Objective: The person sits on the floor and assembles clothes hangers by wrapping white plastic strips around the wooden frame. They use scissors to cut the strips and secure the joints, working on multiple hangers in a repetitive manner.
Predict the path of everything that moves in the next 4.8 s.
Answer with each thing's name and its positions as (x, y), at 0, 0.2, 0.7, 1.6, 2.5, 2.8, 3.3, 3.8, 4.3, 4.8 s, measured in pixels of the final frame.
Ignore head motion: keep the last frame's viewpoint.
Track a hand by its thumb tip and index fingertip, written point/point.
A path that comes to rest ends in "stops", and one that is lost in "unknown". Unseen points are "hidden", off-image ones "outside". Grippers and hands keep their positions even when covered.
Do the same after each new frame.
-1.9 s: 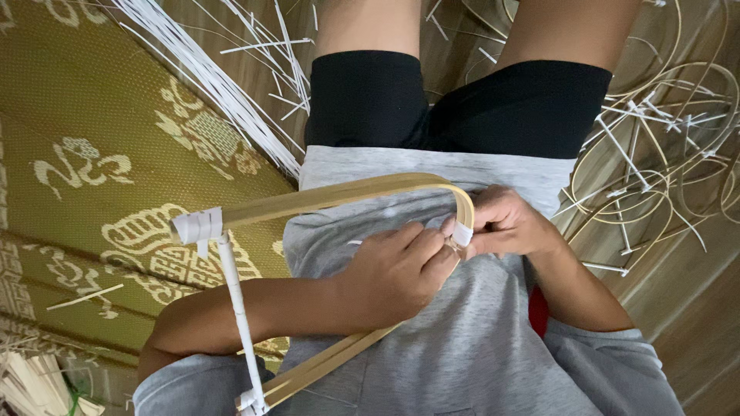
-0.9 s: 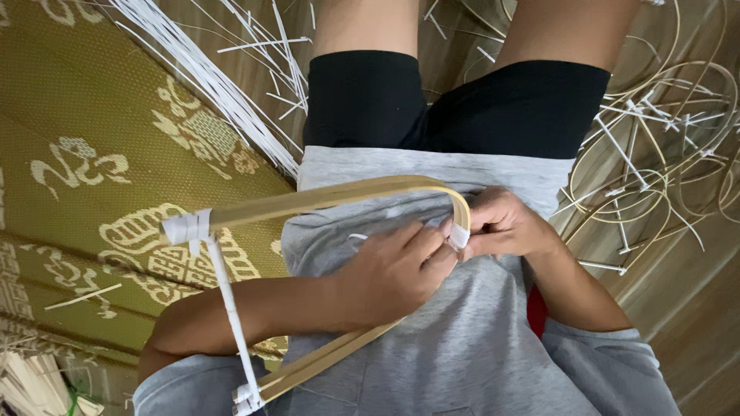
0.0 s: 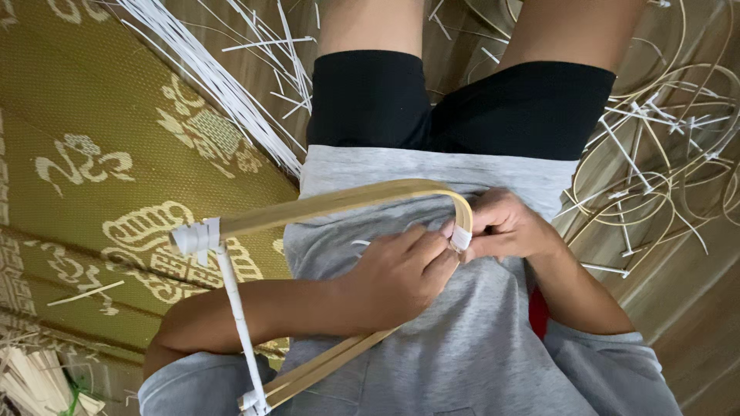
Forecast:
U-shaped wooden hanger frame with white crossbar: (341, 199) (341, 196) (341, 194) (345, 196) (352, 223) (347, 205) (347, 201) (355, 194) (334, 182) (386, 139)
white plastic binding strip: (459, 238) (456, 237) (459, 236) (460, 236) (458, 237) (454, 235) (454, 237) (426, 259) (442, 227) (418, 240)
left hand: (446, 269)/(450, 254) (444, 266)/(449, 252) (449, 261)/(447, 248) (449, 266)/(451, 254) (448, 263)/(450, 248) (442, 265)/(449, 250) (445, 264)/(446, 256) (412, 247)/(413, 205) (431, 276)/(450, 263) (451, 292)/(443, 286)
right hand: (461, 254)/(441, 232) (462, 253)/(441, 233) (464, 252)/(442, 231) (461, 254)/(444, 236) (460, 253)/(446, 238) (460, 251)/(440, 232) (460, 252)/(447, 241) (470, 243)/(450, 223) (448, 245)/(427, 222) (424, 221)/(405, 212)

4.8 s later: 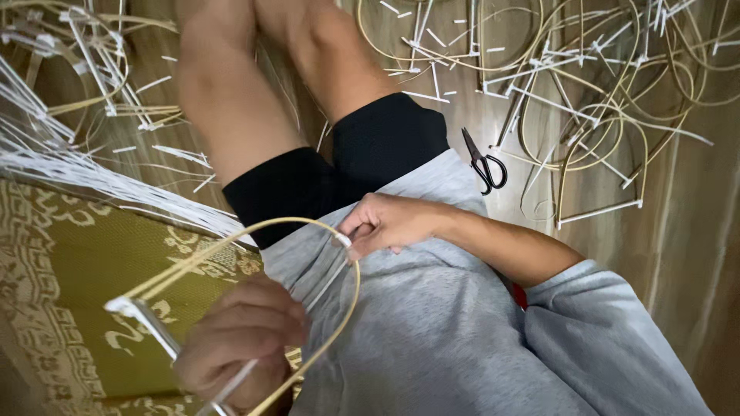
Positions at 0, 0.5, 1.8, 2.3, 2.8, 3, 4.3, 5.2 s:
U-shaped wooden hanger frame with white crossbar: (249, 230) (256, 234) (255, 249) stops
white plastic binding strip: (320, 289) (326, 270) (413, 219) (400, 212) (404, 220) (406, 229) (392, 232) (398, 228)
black scissors: (483, 164) (483, 164) (481, 157) (430, 241) (428, 274) (429, 273) (436, 284) (435, 273)
left hand: (299, 337)/(293, 334) (261, 340)/(267, 338) (402, 235)/(406, 238) (395, 232)/(398, 230) (401, 237)/(404, 235) (404, 241)/(408, 242) (394, 243)/(397, 251) (401, 242)/(401, 244)
right hand: (350, 261)/(340, 258) (361, 254)/(347, 237) (487, 175)/(499, 161) (437, 266)/(439, 256) (416, 287)/(423, 262) (421, 285)/(434, 269) (436, 293)/(422, 263) (430, 279)/(444, 264)

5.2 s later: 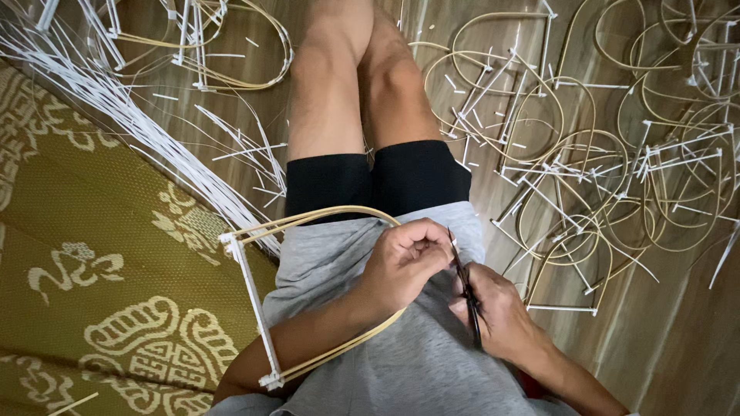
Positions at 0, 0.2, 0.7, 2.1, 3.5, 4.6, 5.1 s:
U-shaped wooden hanger frame with white crossbar: (312, 215) (312, 212) (323, 213) (323, 211) (345, 183) (344, 187) (354, 180)
white plastic binding strip: (452, 242) (451, 240) (417, 239) (306, 326) (343, 223) (350, 227) (350, 255)
black scissors: (467, 291) (467, 289) (507, 253) hidden hidden hidden hidden
left hand: (449, 255)/(450, 256) (447, 254)/(449, 256) (413, 232)/(410, 201) (317, 265)/(348, 252) (415, 281)/(422, 275) (426, 265)/(427, 261) (421, 252)/(425, 259)
right hand: (452, 300)/(465, 292) (451, 300)/(466, 296) (495, 253)/(492, 270) (460, 207)/(462, 181) (398, 260)/(382, 233) (392, 252)/(380, 224) (440, 279)/(429, 251)

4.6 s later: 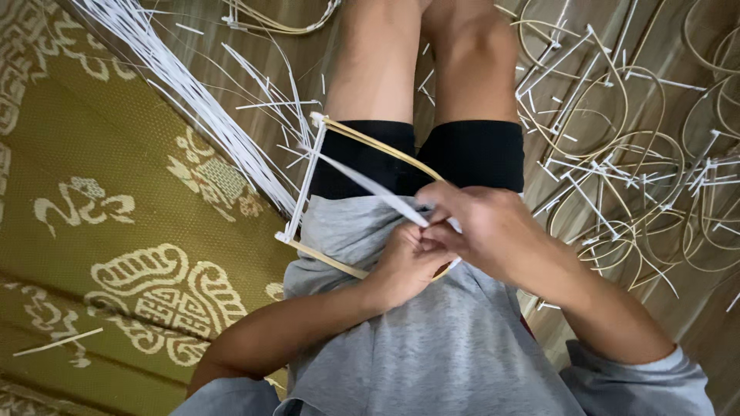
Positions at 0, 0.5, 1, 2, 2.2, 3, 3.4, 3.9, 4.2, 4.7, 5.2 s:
U-shaped wooden hanger frame with white crossbar: (387, 150) (396, 143) (391, 144) (412, 125) (395, 169) (376, 216) (368, 225) (369, 232) (371, 240) stops
white plastic binding strip: (387, 196) (380, 226) (377, 222) (415, 173) (400, 201) (399, 214) (430, 285) (439, 313) (428, 328) (436, 322) (444, 327)
left hand: (462, 249)/(463, 245) (461, 235)/(462, 242) (459, 231)/(459, 238) (383, 276)/(392, 262) (441, 251)/(454, 234) (355, 172)/(353, 165) (456, 257)/(450, 244) (460, 264)/(462, 248) (453, 251)/(453, 242) (460, 262)/(459, 252) (452, 267)/(459, 254)
right hand: (434, 232)/(427, 200) (474, 266)/(464, 234) (470, 254)/(461, 226) (506, 225)/(487, 216) (481, 240)/(464, 230) (477, 260)/(456, 250) (477, 259)/(458, 246) (475, 262)/(457, 249) (474, 267)/(455, 255) (474, 266)/(456, 252) (478, 266)/(463, 251)

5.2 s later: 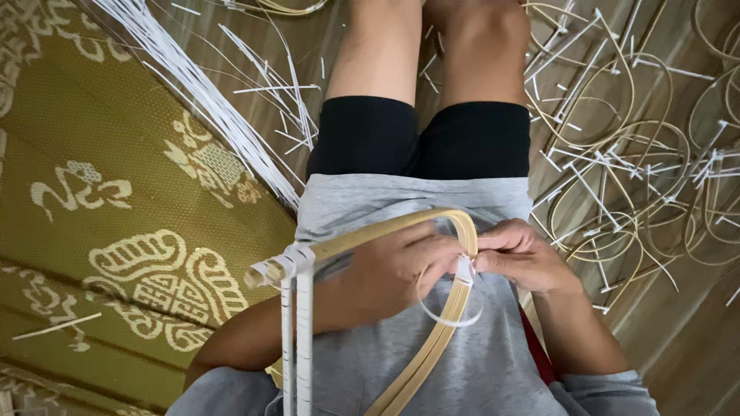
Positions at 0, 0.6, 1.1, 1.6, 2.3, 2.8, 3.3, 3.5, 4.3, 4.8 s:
U-shaped wooden hanger frame with white crossbar: (370, 232) (363, 226) (365, 236) (364, 229) (366, 226) (420, 105) (388, 179) (388, 161) (408, 66) (394, 101)
white plastic binding strip: (445, 321) (463, 328) (462, 326) (459, 313) (458, 297) (482, 170) (462, 215) (459, 203) (475, 189) (468, 207)
left hand: (454, 261)/(461, 248) (456, 249)/(462, 241) (456, 261)/(462, 251) (461, 267)/(467, 255) (464, 274)/(467, 261) (452, 292)/(454, 266) (465, 240)/(472, 224) (462, 247)/(466, 232) (465, 239)/(458, 206) (448, 233)/(456, 213)
right hand: (480, 260)/(465, 245) (474, 258)/(461, 244) (479, 263)/(465, 249) (482, 265)/(467, 251) (482, 262)/(467, 251) (527, 205)/(523, 186) (506, 225)/(502, 199) (500, 219)/(496, 197) (491, 176)/(480, 167) (480, 197)/(470, 187)

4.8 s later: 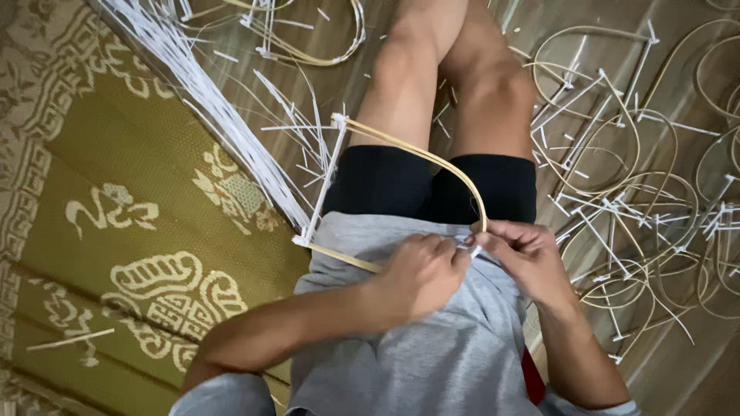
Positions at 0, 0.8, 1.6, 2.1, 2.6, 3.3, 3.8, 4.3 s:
U-shaped wooden hanger frame with white crossbar: (407, 148) (417, 156) (416, 162) (423, 159) (423, 156) (422, 154) (423, 158) (426, 147)
white plastic binding strip: (472, 247) (474, 248) (418, 222) (397, 242) (416, 235) (430, 238) (425, 243) (392, 232)
black scissors: hidden hidden hidden (579, 270) (516, 337) (505, 314) (506, 317) (567, 272)
left hand: (452, 270)/(459, 251) (449, 263)/(460, 253) (472, 271)/(474, 258) (476, 268)/(471, 264) (476, 265)/(472, 262) (477, 269)/(473, 267) (475, 271)/(472, 269) (473, 259)/(466, 254)
right hand: (484, 238)/(474, 228) (557, 243)/(543, 230) (496, 272)/(508, 272) (553, 274)/(566, 283) (501, 345)/(505, 364) (496, 313)/(499, 344) (497, 312)/(503, 339) (544, 283)/(543, 296)

